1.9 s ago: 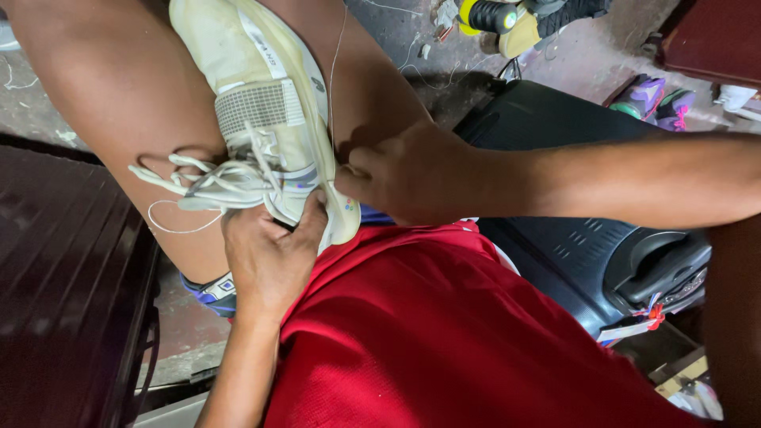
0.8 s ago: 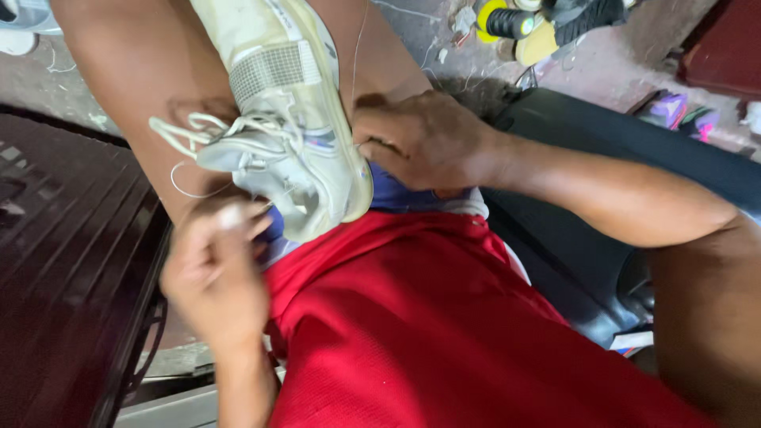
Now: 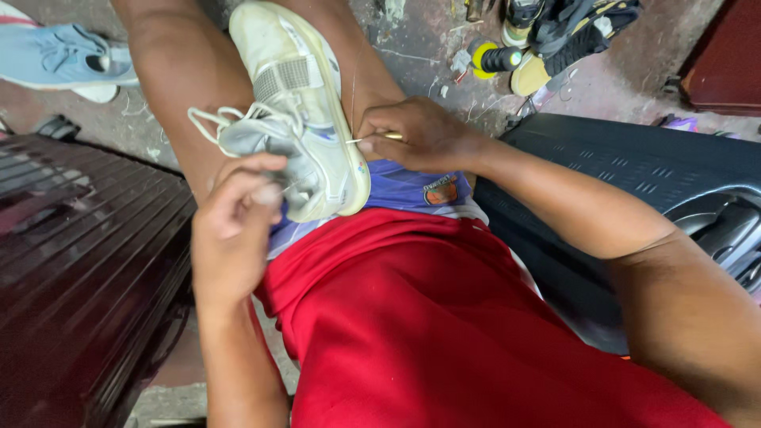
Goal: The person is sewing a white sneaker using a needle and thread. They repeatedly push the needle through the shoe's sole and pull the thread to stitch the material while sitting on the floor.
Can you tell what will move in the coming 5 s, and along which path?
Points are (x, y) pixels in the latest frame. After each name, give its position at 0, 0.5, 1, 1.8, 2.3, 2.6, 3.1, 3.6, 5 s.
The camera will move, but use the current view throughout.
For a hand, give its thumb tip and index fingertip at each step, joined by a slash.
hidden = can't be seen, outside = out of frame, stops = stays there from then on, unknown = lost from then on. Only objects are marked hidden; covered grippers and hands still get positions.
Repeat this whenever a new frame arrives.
white sneaker: (297, 113) (302, 112) (298, 109) (296, 106) (293, 109) (290, 110) (297, 92) (300, 86) (293, 89)
sewing awl with wooden handle: (383, 136) (378, 138) hidden hidden hidden (374, 122) (389, 120) hidden hidden
white sewing thread: (353, 83) (354, 88) (353, 74) (353, 73) (351, 74) (343, 89) (352, 127) (347, 82) (386, 114)
left hand: (270, 195)/(269, 201) (299, 154)/(295, 157) (313, 162)/(318, 148) (313, 161)/(316, 149) (310, 161)/(314, 153) (304, 165)/(310, 160) (332, 168)/(318, 149) (347, 126)/(345, 119) (369, 171)/(324, 63)
right hand: (366, 148)/(367, 143) (366, 147)/(367, 143) (361, 151)/(357, 139) (350, 149)/(358, 130) (349, 156)/(385, 132) (366, 131)/(386, 116) (384, 137)/(401, 128) (360, 139)/(356, 119) (521, 115)/(523, 104)

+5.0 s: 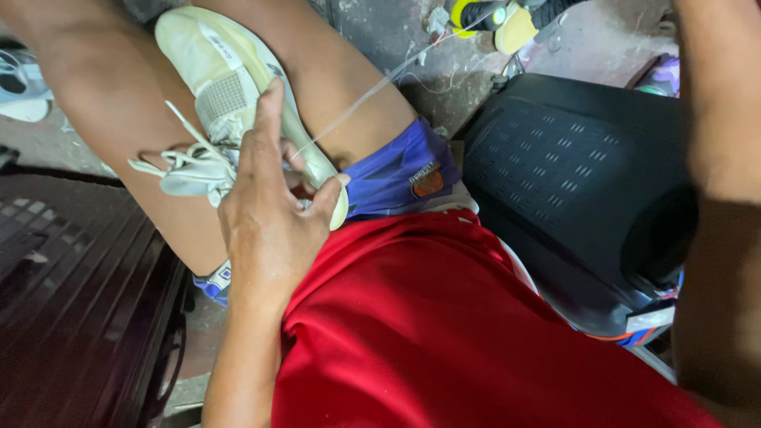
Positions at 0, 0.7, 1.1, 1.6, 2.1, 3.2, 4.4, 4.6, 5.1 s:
white sneaker: (235, 119) (246, 99) (247, 130) (244, 131) (242, 136) (243, 128) (253, 132) (253, 132) (249, 126)
sewing awl with wooden handle: hidden (335, 126) (335, 156) (329, 156) (332, 157) (341, 111) (394, 40) (375, 68) (346, 153)
white sewing thread: (357, 105) (343, 76) (335, 80) (203, 232) (327, 82) (331, 82) (333, 129) (331, 121) (343, 97)
left hand: (339, 190)/(265, 86) (284, 184)/(262, 137) (265, 209)/(251, 200) (147, 247)/(147, 300) (250, 206)/(241, 183) (268, 194)/(260, 192) (148, 303)/(149, 306) (201, 236)/(185, 216) (286, 181)/(283, 170)
right hand: (507, 85)/(509, 72) (335, 142)/(310, 119) (312, 203)/(287, 142) (296, 202)/(279, 142) (301, 201)/(276, 135) (322, 130)/(317, 136) (404, 48)/(384, 53) (385, 86)/(356, 71) (348, 156)/(320, 146)

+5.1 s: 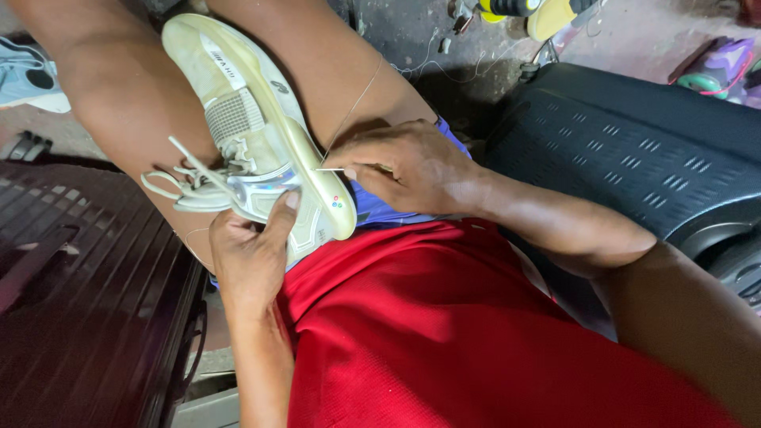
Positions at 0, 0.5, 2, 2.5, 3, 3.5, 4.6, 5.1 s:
sewing awl with wooden handle: (354, 170) (348, 172) hidden (350, 149) (355, 145) (357, 143) (348, 149) (351, 145)
white sewing thread: (354, 107) (354, 107) (354, 107) (256, 228) (205, 222) (229, 248) (203, 261) (250, 237)
left hand: (294, 196)/(291, 183) (298, 198)/(295, 184) (287, 202)/(285, 197) (229, 236)/(224, 230) (178, 262)/(160, 254) (200, 272)/(201, 272) (140, 295)/(137, 305) (241, 265)/(229, 259)
right hand: (357, 173)/(328, 162) (355, 173)/(325, 158) (319, 171)/(314, 157) (337, 163)/(338, 155) (341, 156)/(336, 148) (341, 154)/(338, 146) (331, 158)/(327, 150) (337, 157)/(331, 149)

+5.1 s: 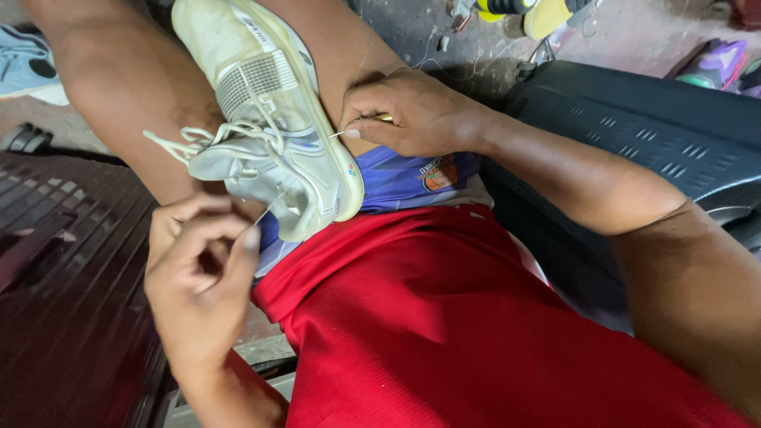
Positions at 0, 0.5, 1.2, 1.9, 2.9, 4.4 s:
sewing awl with wooden handle: (369, 122) (358, 125) (338, 137) hidden (341, 134) (334, 142)
white sewing thread: (266, 210) (376, 57) (364, 63) (355, 57) (233, 224) (362, 64)
left hand: (260, 230)/(248, 223) (268, 161)/(270, 160) (291, 165)/(301, 174) (290, 169)/(294, 148) (207, 234)/(192, 224) (291, 164)/(299, 156)
right hand: (355, 132)/(349, 126) (347, 139)/(345, 132) (349, 153)/(345, 134) (354, 145)/(344, 128) (366, 135)/(361, 132) (346, 154)/(331, 138)

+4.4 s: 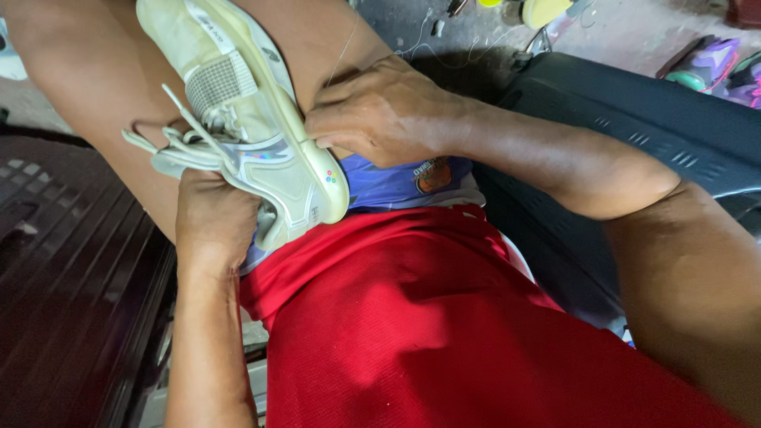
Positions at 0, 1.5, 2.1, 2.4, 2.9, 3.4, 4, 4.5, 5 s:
white sneaker: (244, 119) (242, 118) (245, 115) (240, 112) (235, 106) (252, 109) (236, 89) (233, 107) (236, 106)
sewing awl with wooden handle: (313, 140) (331, 116) (361, 101) (362, 111) (359, 111) (355, 112) (318, 140) (330, 132) (342, 124)
white sewing thread: (342, 53) (308, 84) (324, 122) (319, 120) (315, 85) (311, 146) (296, 157) (361, 89) (361, 81)
left hand: (269, 162)/(278, 153) (272, 162)/(272, 150) (241, 205)/(224, 187) (299, 183)/(281, 165) (316, 135)/(308, 140) (257, 141)/(230, 94) (335, 181)/(253, 57) (340, 190)/(254, 69) (346, 166)/(242, 54)
right hand: (326, 153)/(309, 136) (318, 155)/(346, 103) (352, 114)/(369, 94) (344, 128)/(368, 110) (343, 173)/(352, 144) (333, 148)/(338, 133) (320, 167)/(315, 152) (487, 34)/(484, 20) (345, 150)/(315, 119)

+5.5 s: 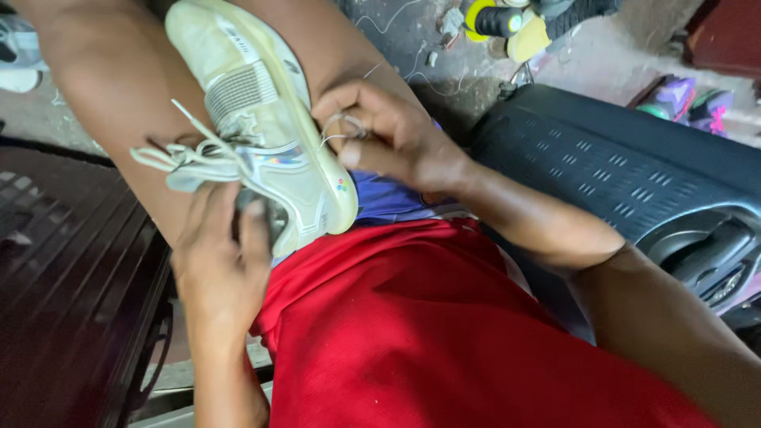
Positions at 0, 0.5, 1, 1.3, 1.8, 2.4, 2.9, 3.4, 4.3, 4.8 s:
white sneaker: (262, 125) (243, 130) (244, 126) (245, 128) (250, 128) (239, 128) (239, 125) (245, 124) (255, 128) (257, 130)
sewing awl with wooden handle: (351, 124) (329, 150) (330, 140) (331, 141) (350, 146) (344, 132) (306, 130) (309, 126) (369, 98) (351, 159)
white sewing thread: (333, 133) (208, 224) (324, 62) (329, 60) (333, 58) (314, 155) (322, 58) (321, 62) (326, 71) (326, 71)
left hand: (243, 209)/(232, 180) (168, 243)/(165, 297) (190, 230)/(180, 208) (271, 193)/(258, 198) (266, 192)/(250, 207) (258, 204)/(249, 190) (276, 193)/(268, 204) (250, 215)/(254, 218) (289, 188)/(275, 187) (293, 190)/(286, 177)
right hand: (341, 155)/(319, 110) (293, 197)/(278, 136) (301, 193)/(281, 128) (304, 195)/(283, 130) (343, 194)/(318, 80) (331, 151)/(350, 143) (255, 136)/(293, 143) (264, 124)/(299, 137) (361, 109)/(340, 88) (353, 164)/(326, 150)

